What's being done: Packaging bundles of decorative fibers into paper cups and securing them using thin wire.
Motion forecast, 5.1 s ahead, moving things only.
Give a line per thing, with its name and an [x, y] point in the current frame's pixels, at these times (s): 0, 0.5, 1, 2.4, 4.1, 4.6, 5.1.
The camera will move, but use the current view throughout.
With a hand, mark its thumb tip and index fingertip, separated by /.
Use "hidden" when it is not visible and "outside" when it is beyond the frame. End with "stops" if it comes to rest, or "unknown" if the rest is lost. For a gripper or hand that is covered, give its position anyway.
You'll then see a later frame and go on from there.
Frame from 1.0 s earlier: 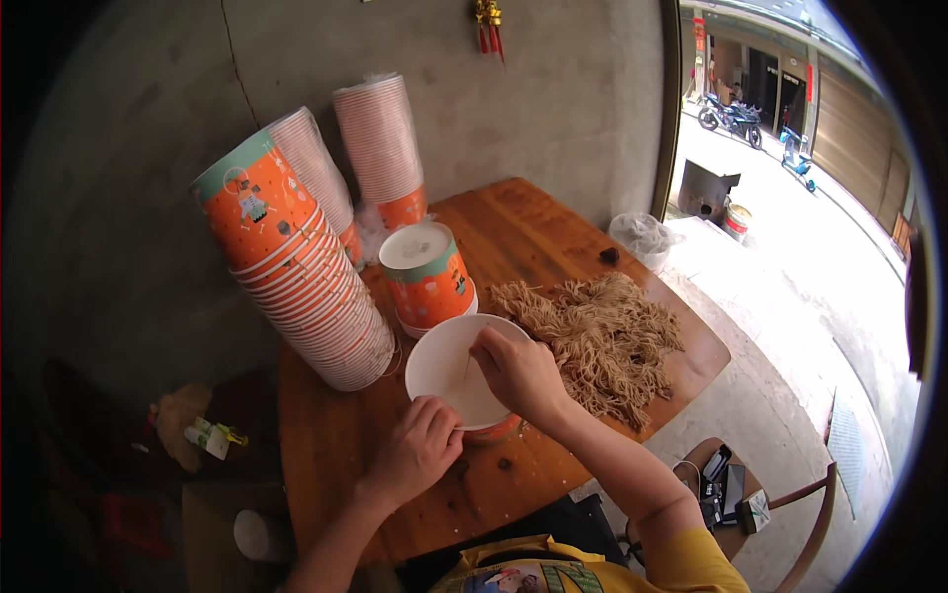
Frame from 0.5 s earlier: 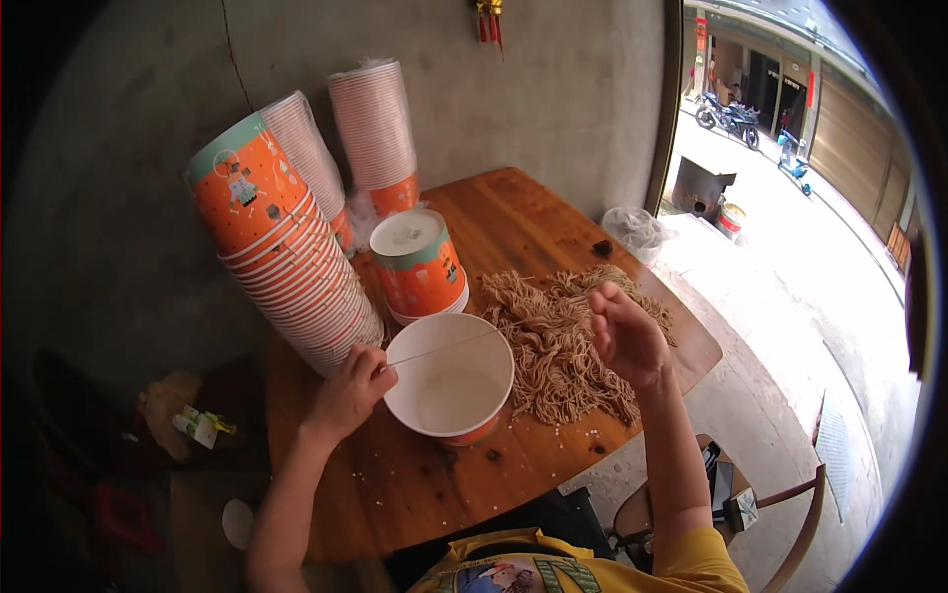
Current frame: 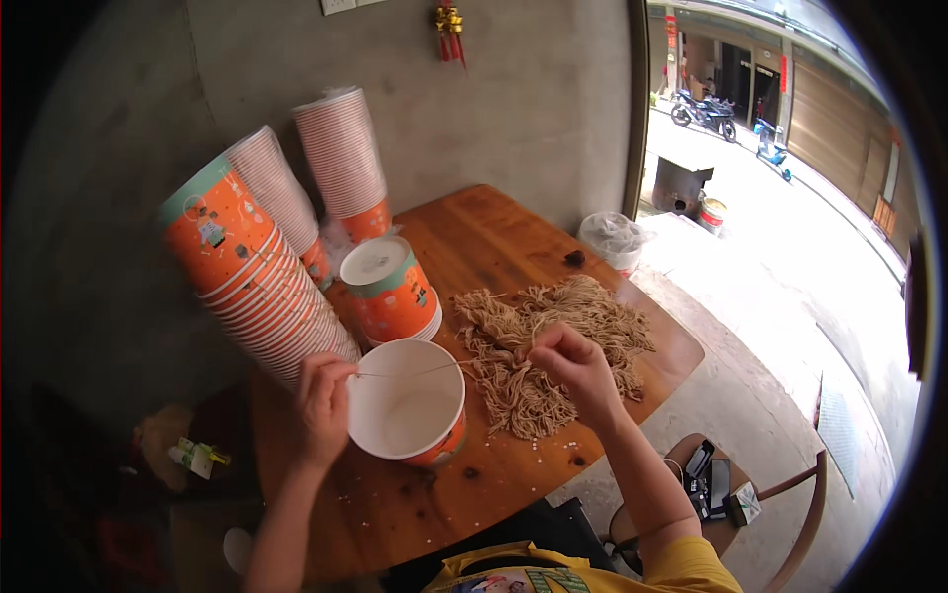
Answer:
left hand: [351, 386]/[356, 369] [467, 391]/[479, 377] [457, 399]/[464, 385] [427, 436]/[431, 407] [463, 398]/[471, 403] [469, 392]/[474, 394] [472, 394]/[479, 393]
right hand: [534, 352]/[534, 354] [499, 398]/[504, 393] [479, 400]/[476, 398] [445, 426]/[456, 423] [474, 385]/[475, 377] [484, 406]/[487, 394] [484, 404]/[492, 394]

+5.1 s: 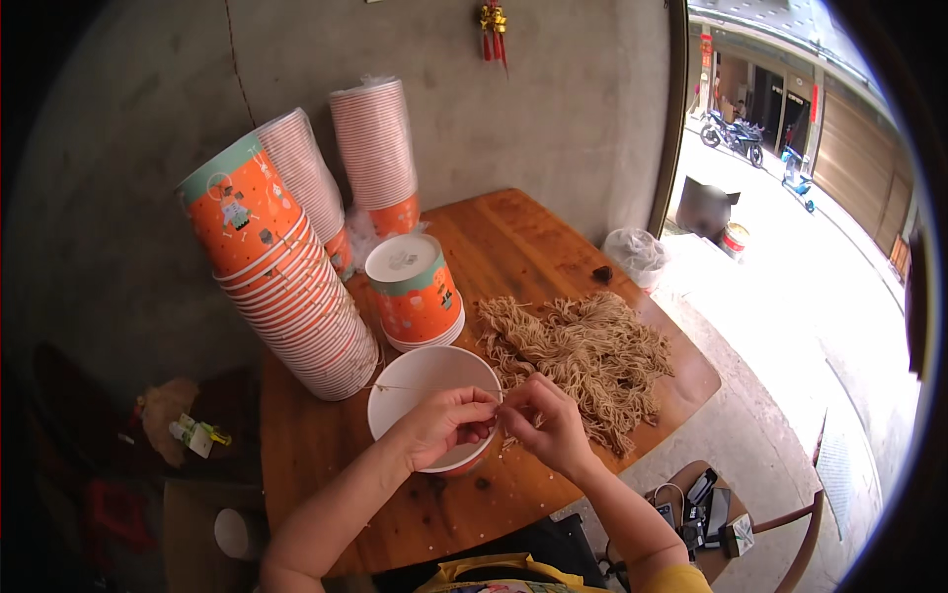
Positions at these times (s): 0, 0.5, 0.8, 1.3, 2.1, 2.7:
piece of thin tan twine: [477, 390] [473, 388] [480, 382] [488, 388] [495, 390] [426, 384]
left hand: [490, 405]/[497, 404] [488, 408]/[496, 400] [494, 417]/[488, 405] [488, 418]/[486, 400] [492, 414]/[487, 404] [500, 415]/[489, 383]
right hand: [502, 416]/[511, 407] [505, 423]/[505, 416] [520, 404]/[515, 397] [510, 417]/[516, 410] stops

